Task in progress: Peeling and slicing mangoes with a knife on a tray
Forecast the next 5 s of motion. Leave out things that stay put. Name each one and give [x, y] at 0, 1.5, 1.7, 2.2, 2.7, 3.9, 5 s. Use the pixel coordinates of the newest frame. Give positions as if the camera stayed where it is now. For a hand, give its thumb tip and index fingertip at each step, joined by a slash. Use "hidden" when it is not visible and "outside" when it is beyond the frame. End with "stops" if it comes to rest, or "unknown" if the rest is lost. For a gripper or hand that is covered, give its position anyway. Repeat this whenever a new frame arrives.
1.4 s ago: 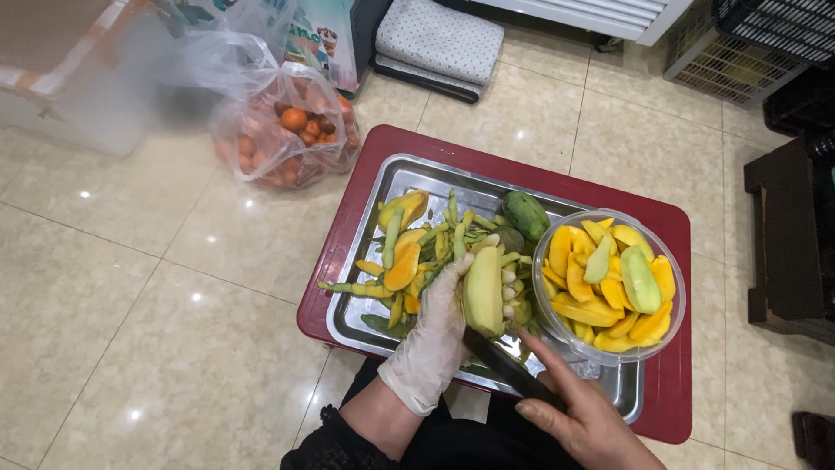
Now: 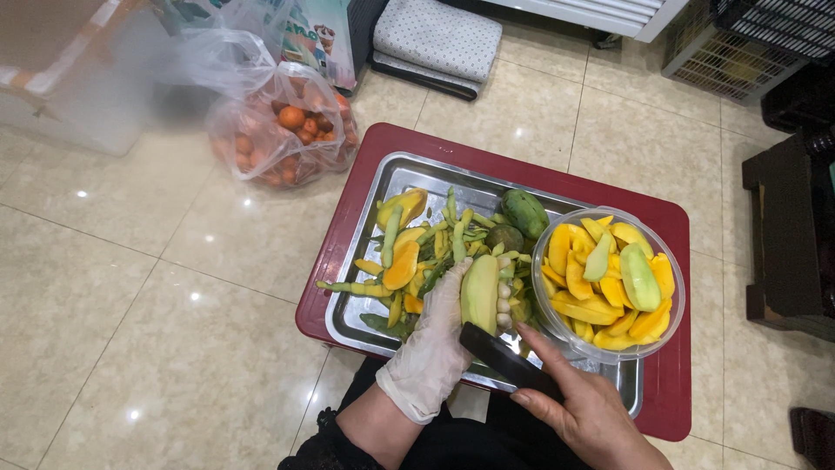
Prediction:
black-bladed knife: [509, 362] [507, 304] [505, 306] [507, 305] [518, 290] [688, 247] [519, 337]
peeled green mango: [480, 292] [481, 311] [478, 314] [472, 308] [485, 315] [525, 291] [518, 292]
pale green mango slice: hidden hidden hidden hidden [502, 294] [614, 287] [614, 287]
left hand: [468, 259]/[510, 260] [446, 298]/[467, 300] [433, 317]/[454, 319] [476, 289]/[499, 294] [511, 271]/[530, 280] [520, 266]/[533, 238] [507, 252]/[535, 252]
right hand: [519, 395]/[522, 325] [504, 327]/[504, 275] [500, 329]/[500, 279] [500, 327]/[501, 278] [521, 316]/[523, 265] [676, 273]/[717, 222] [526, 370]/[542, 305]

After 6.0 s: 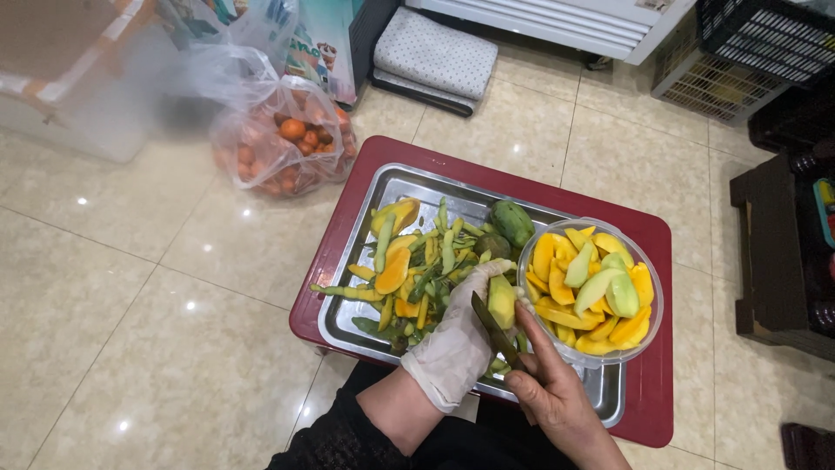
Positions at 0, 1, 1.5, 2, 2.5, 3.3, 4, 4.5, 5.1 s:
black-bladed knife: [501, 341] [504, 343] [501, 336] [520, 332] [501, 323] [493, 312] [460, 292] hidden hidden
peeled green mango: [500, 302] [502, 309] [502, 313] [511, 311] [496, 314] [467, 318] [449, 320] [448, 310] [424, 305]
left hand: [505, 267]/[507, 265] [495, 269]/[499, 254] [485, 273]/[499, 258] [486, 263]/[524, 254] [520, 364]/[503, 251] [471, 353]/[487, 257] [429, 318]/[467, 263] [428, 304]/[465, 265] [403, 287]/[447, 278]
right hand: [508, 374]/[520, 306] [507, 369]/[522, 307] [511, 362]/[520, 304] [531, 364]/[546, 300] [501, 378]/[526, 297] [501, 367]/[500, 277] [474, 352]/[474, 274] [468, 342]/[475, 274] [464, 338]/[467, 272]

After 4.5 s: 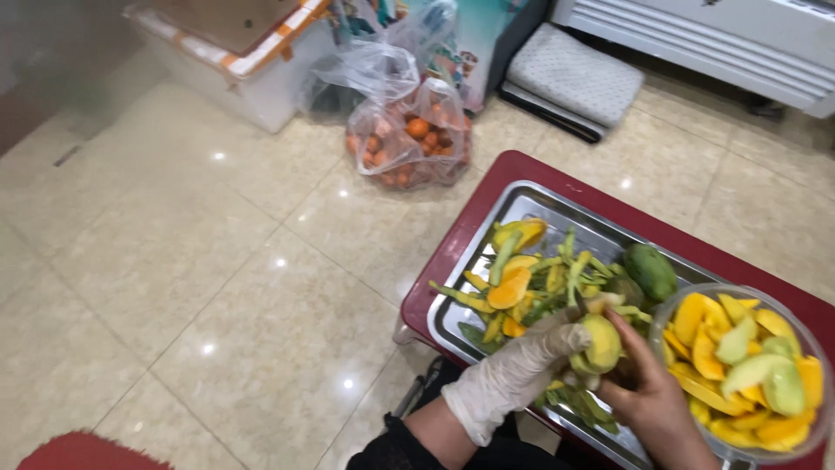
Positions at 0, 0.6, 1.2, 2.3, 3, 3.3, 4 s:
black-bladed knife: hidden hidden [605, 364] [589, 340] [617, 345] [704, 346] [777, 411]
peeled green mango: [594, 345] [565, 332] [574, 342] [604, 369] [614, 379] [610, 367] [640, 342]
left hand: [581, 333]/[616, 302] [552, 308]/[592, 311] [553, 308]/[610, 325] [612, 371]/[592, 354] [627, 384]/[616, 363] [617, 371]/[627, 342] [645, 338]/[641, 317]
right hand: [587, 381]/[608, 312] [577, 375]/[593, 307] [584, 383]/[595, 324] [624, 398]/[636, 351] [645, 394]/[648, 361] [681, 369]/[715, 334] [723, 399]/[766, 354]

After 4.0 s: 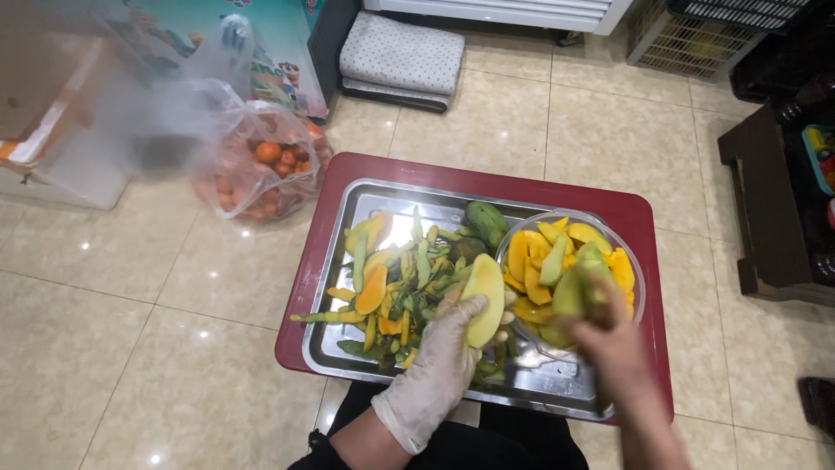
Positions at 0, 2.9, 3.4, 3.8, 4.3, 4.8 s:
black-bladed knife: [598, 313] hidden [599, 247] [504, 334] [456, 348] [460, 349]
peeled green mango: [483, 300] outside [59, 342] [348, 265] [400, 269] [408, 275]
broad green mango cheek: [578, 290] [606, 266] stops
left hand: [480, 298]/[482, 276] outside [0, 321]/[18, 305] [315, 228]/[340, 206] [368, 232]/[390, 209] [379, 235]/[401, 213]

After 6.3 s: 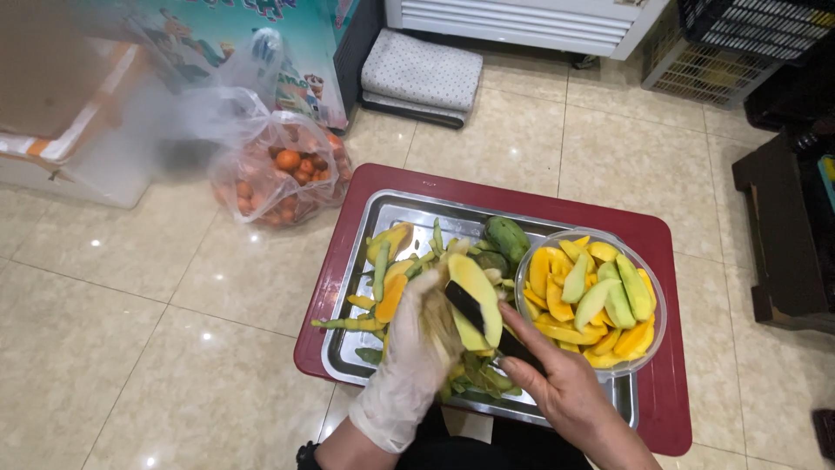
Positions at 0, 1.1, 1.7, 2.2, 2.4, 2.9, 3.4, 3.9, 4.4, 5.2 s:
black-bladed knife: [496, 330] [493, 336] [501, 343] [508, 335] [508, 337] [514, 326] [564, 316] [596, 369] [650, 330] [646, 333]
peeled green mango: [468, 305] [473, 315] [473, 321] [482, 338] [484, 341] [490, 359] [492, 359] [506, 355] [462, 335] [401, 290]
long pale mango slice: [481, 294] [488, 313] [487, 317] [502, 335] [502, 341] [506, 361] [543, 361] [579, 361] [610, 342] [604, 360]
left hand: [438, 270]/[468, 246] [481, 363]/[472, 252] [471, 357]/[470, 263] [471, 363]/[491, 290] [472, 367]/[492, 338] [495, 358]/[515, 326] [493, 380]/[503, 320] [509, 350]/[493, 318] [456, 337]/[448, 310] [401, 297]/[389, 264]
right hand: [505, 363]/[503, 308] [501, 374]/[504, 318] [508, 371]/[507, 307] [513, 366]/[521, 290] [515, 365]/[512, 299] [525, 369]/[523, 316] [565, 348]/[562, 292] [569, 362]/[612, 299] [625, 355]/[677, 313] [623, 359]/[673, 315]

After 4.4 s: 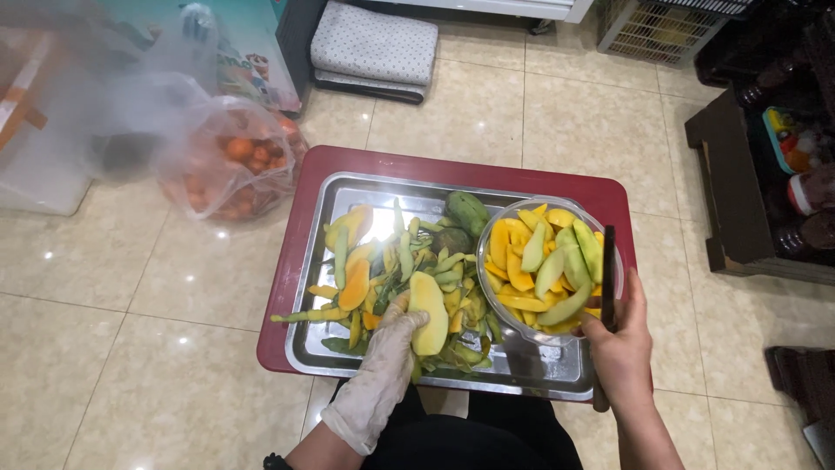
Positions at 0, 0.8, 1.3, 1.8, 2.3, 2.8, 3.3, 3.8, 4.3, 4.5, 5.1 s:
black-bladed knife: [608, 290] [604, 294] [621, 241] [607, 231] [581, 289] [504, 331] [471, 325] [466, 316] [465, 318] [463, 313] [470, 277]
peeled green mango: [428, 313] [362, 275] [355, 274] [357, 276] [345, 286] stops
broad green mango cheek: [588, 249] [588, 249] [588, 249] [593, 244] [540, 268] [439, 268] [433, 270] [440, 281] [442, 290] [445, 294] [459, 323]
long pale mango slice: [566, 307] [560, 325] stops
left hand: [423, 316]/[414, 290] [362, 282]/[348, 248] [354, 297]/[339, 261] [365, 290]/[348, 253] [486, 265]/[477, 232] [421, 231]/[453, 219] [412, 234]/[446, 224] [422, 246]/[458, 241] [430, 261]/[442, 236] [429, 260]/[450, 242] [458, 288]/[470, 277]
right hand: [585, 317]/[632, 271] [584, 320]/[629, 273] [593, 263]/[644, 219] [604, 264]/[637, 206] [562, 293]/[578, 217] [498, 349]/[504, 290] [484, 362]/[483, 304] [474, 347]/[480, 289] [471, 362]/[478, 289] [471, 349]/[473, 278] [475, 323]/[475, 252]

